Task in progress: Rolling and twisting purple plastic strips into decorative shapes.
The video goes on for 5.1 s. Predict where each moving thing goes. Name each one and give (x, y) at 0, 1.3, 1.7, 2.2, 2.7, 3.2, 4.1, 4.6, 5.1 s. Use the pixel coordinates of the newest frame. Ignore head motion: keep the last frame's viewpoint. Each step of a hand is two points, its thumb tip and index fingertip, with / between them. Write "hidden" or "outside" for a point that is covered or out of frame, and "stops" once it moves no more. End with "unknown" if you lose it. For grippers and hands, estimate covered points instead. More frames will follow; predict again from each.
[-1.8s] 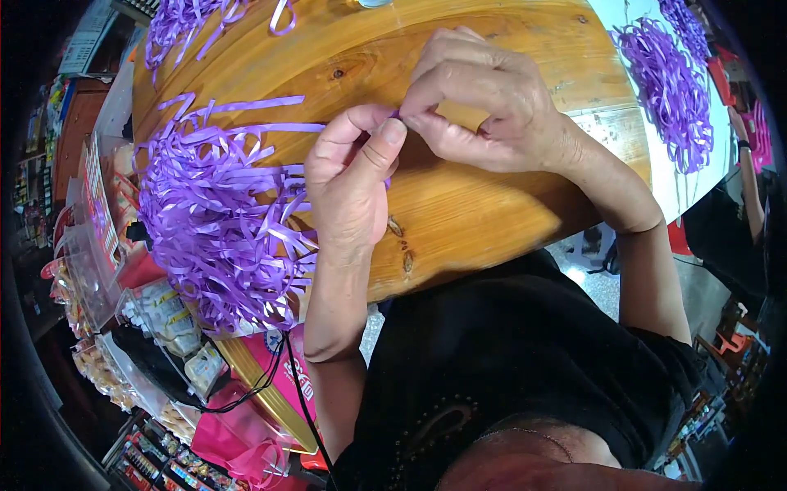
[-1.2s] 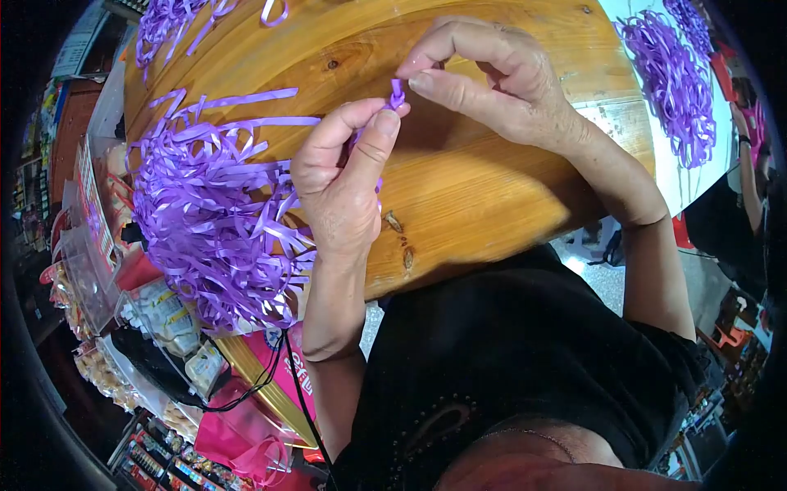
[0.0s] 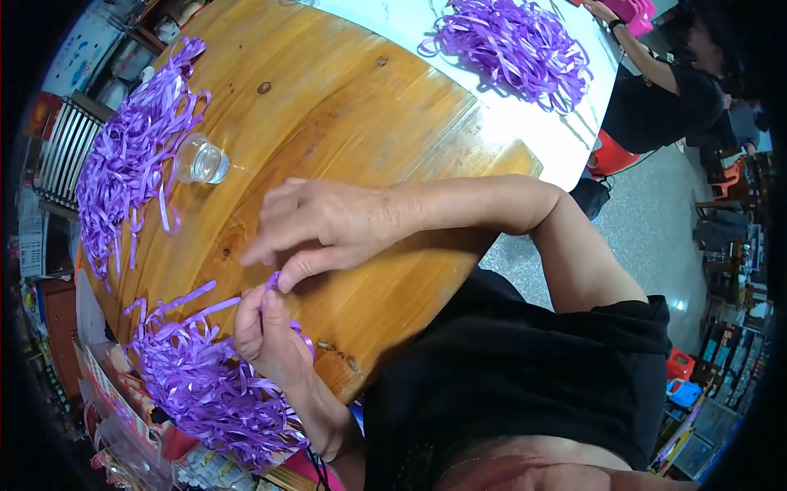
purple ribbon with plastic clasp: (274, 282) (303, 249) (244, 280) (255, 334) (266, 347) (272, 277) (278, 255) (283, 255) (286, 259)
left hand: (270, 294)/(269, 286) (161, 424)/(149, 425) (248, 298)/(232, 267) (157, 358)/(136, 366) (179, 361)/(156, 356) (267, 287)/(263, 276) (271, 264)/(260, 253) (283, 266)/(279, 263) (287, 266)/(281, 263)
right hand: (292, 288)/(262, 264) (346, 213)/(332, 213) (295, 303)/(280, 299) (301, 306)/(284, 301) (302, 303)/(283, 302) (288, 262)/(266, 256) (293, 245)/(279, 243) (293, 228)/(272, 218) (303, 250)/(283, 246)

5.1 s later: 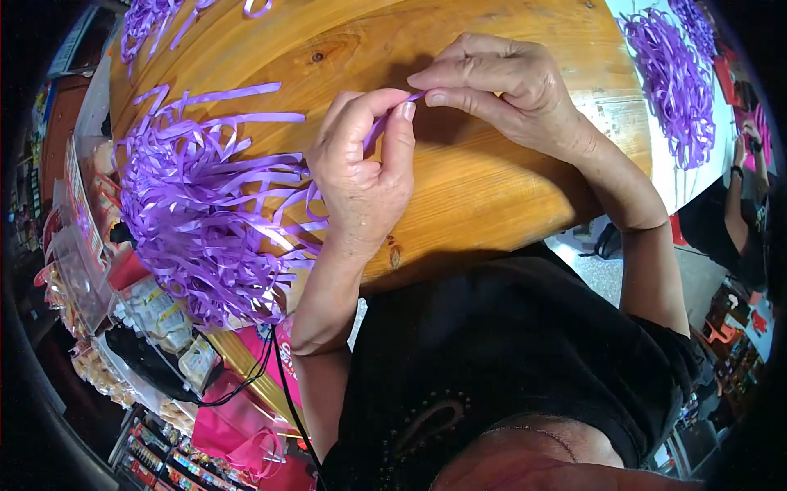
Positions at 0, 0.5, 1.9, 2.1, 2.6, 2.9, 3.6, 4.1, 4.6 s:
purple ribbon with plastic clasp: (412, 98) (416, 96) (417, 95) (424, 100) (414, 115) (424, 101) stops
left hand: (403, 108)/(402, 99) (403, 106)/(397, 99) (422, 109)/(414, 97) (421, 113)/(418, 103) (426, 118)/(425, 108) (431, 112)/(424, 103) (422, 106)/(418, 103) (421, 116)/(414, 99) (410, 109)/(405, 94)
right hand: (441, 102)/(421, 82) (447, 90)/(440, 79) (446, 110)/(435, 91) (457, 126)/(441, 110) (474, 130)/(441, 93) (453, 99)/(454, 76) (455, 106)/(455, 99) (446, 96)/(442, 101) (446, 94)/(442, 80)

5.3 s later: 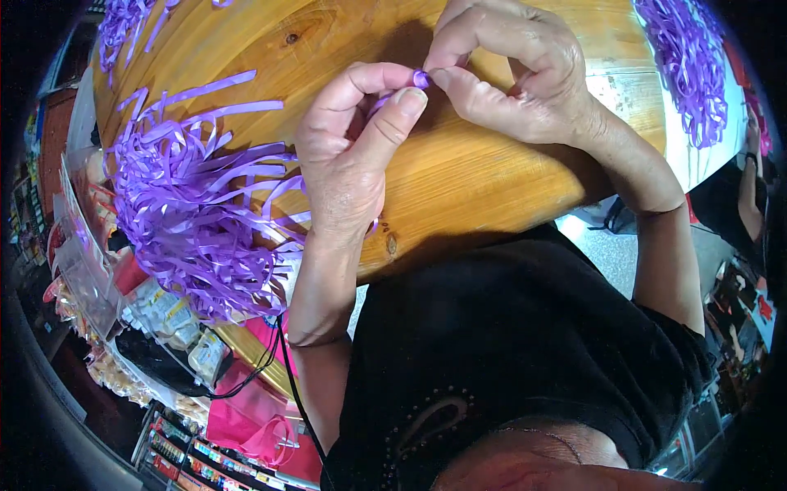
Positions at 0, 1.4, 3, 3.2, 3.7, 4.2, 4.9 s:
purple ribbon with plastic clasp: (419, 80) (415, 73) (334, 137) (343, 153) (320, 192) (412, 66) (403, 57)
left hand: (419, 96)/(412, 79) (404, 89)/(396, 76) (305, 203)/(289, 188) (330, 191)/(313, 176) (320, 222)/(317, 204) (150, 282)/(168, 286) (145, 280)/(155, 284)
right hand: (454, 61)/(459, 51) (450, 34)/(439, 19) unknown

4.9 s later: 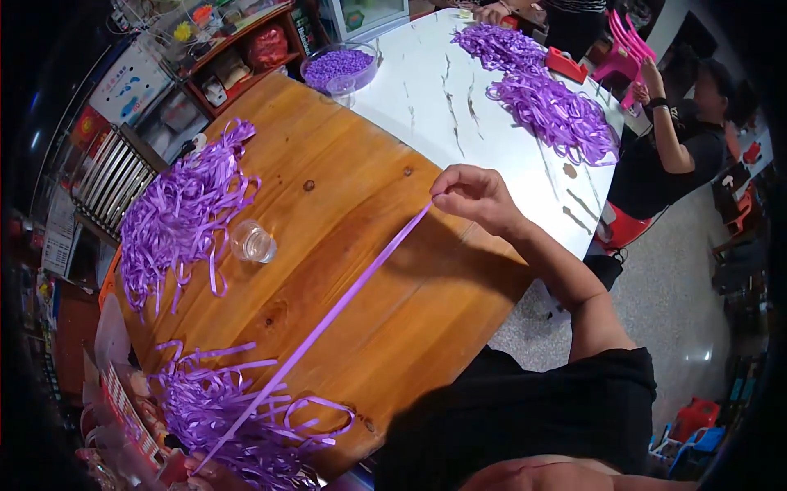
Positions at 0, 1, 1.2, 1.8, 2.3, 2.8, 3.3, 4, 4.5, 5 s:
purple ribbon with plastic clasp: (322, 325) (362, 334) (347, 342) (331, 359) (325, 358) (327, 368) (325, 360) (319, 354) stops
left hand: (204, 468)/(212, 471) (252, 390)/(258, 382) (267, 376)/(269, 366) (308, 361)/(301, 355) (318, 366)/(317, 360) (324, 371)/(324, 368) (325, 362)/(313, 353) (312, 362)/(308, 348) (320, 365)/(308, 352) (327, 363)/(312, 352)
right hand: (441, 206)/(436, 196) (432, 170)/(410, 158) (395, 219)/(370, 204) (327, 338)/(311, 331) (332, 366)/(300, 348) (339, 372)/(318, 360) (334, 351)/(310, 342) (329, 345)/(307, 344) (332, 354)/(312, 347) (336, 347)/(317, 343)

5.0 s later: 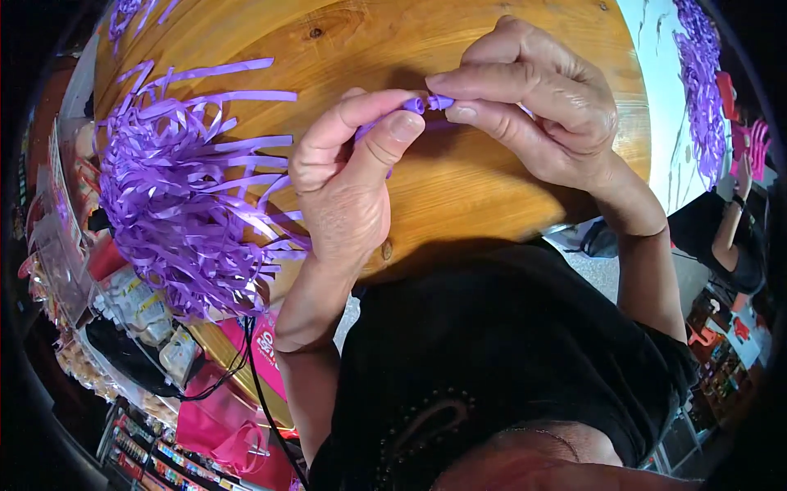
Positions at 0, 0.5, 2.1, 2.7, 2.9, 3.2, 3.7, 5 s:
purple ribbon with plastic clasp: (433, 104) (432, 112) (436, 112) (442, 108) (437, 111) (437, 113) (444, 127) (445, 119)
left hand: (419, 127)/(404, 95) (427, 130)/(412, 103) (424, 130)/(413, 100) (425, 130)/(414, 101) (427, 132)/(415, 103) (426, 131)/(416, 104) (434, 142)/(425, 112) (438, 134)/(427, 109)
right hand: (461, 108)/(446, 80) (484, 116)/(462, 73) (464, 119)/(448, 98) (466, 123)/(453, 98) (466, 127)/(451, 101) (466, 128)/(452, 98) (467, 141)/(460, 111) (470, 126)/(450, 94)

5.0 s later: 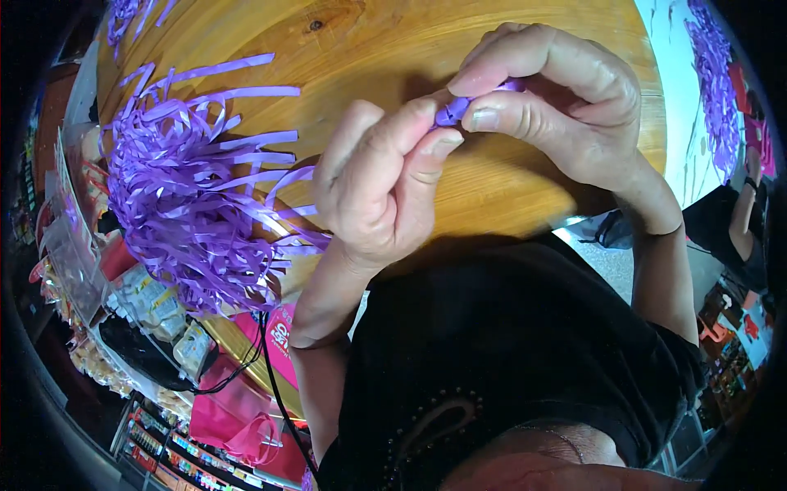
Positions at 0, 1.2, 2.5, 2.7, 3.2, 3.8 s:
purple ribbon with plastic clasp: (453, 112) (456, 118) (535, 48) (552, 52) (546, 53) (556, 52)
left hand: (446, 127)/(433, 101) (471, 162)/(449, 140) (417, 131)/(404, 119) (402, 123)/(395, 119) (390, 117)/(386, 109) (419, 134)/(401, 120)
right hand: (479, 119)/(456, 85) (484, 174)/(461, 134) (472, 133)/(426, 93) (472, 126)/(430, 85) (464, 128)/(433, 94) (472, 149)/(451, 113)

